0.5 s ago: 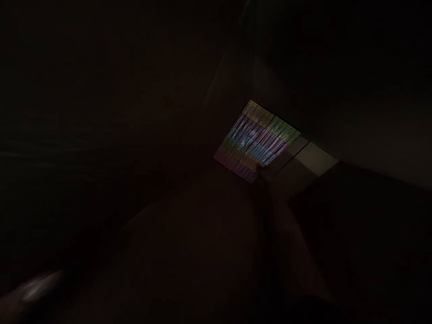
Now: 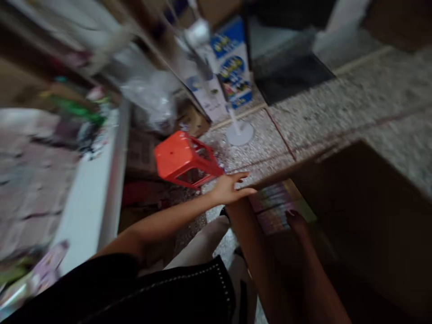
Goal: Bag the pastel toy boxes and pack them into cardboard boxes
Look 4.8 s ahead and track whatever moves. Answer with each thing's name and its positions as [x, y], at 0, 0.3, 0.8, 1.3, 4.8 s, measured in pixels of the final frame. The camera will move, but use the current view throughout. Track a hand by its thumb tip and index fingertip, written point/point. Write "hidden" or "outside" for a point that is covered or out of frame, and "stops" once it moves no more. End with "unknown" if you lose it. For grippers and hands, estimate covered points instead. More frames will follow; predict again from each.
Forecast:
left hand: [256, 193]/[251, 176] [132, 234]/[144, 213] outside outside unknown

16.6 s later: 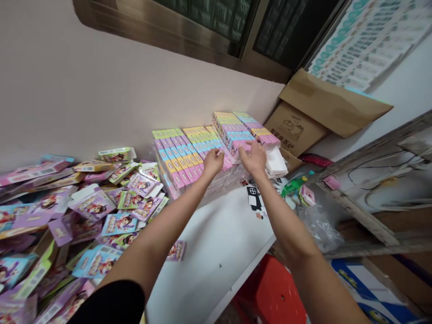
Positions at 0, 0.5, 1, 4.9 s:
bagged bundle of pastel toy boxes: [233, 132] [254, 150] hidden hidden
bagged bundle of pastel toy boxes: [257, 131] [257, 131] hidden [260, 155]
right hand: [242, 144]/[248, 140] [243, 145]/[241, 144] outside [288, 171]/[286, 171]

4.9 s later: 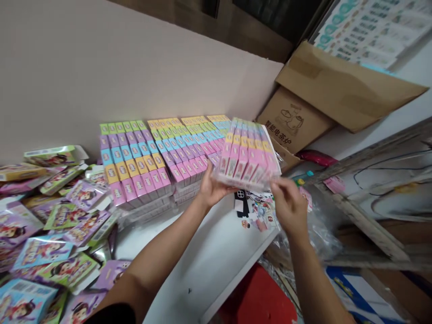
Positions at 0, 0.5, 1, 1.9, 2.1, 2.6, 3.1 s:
bagged bundle of pastel toy boxes: [247, 155] outside hidden outside outside hidden hidden
left hand: [212, 160]/[235, 169] outside unknown

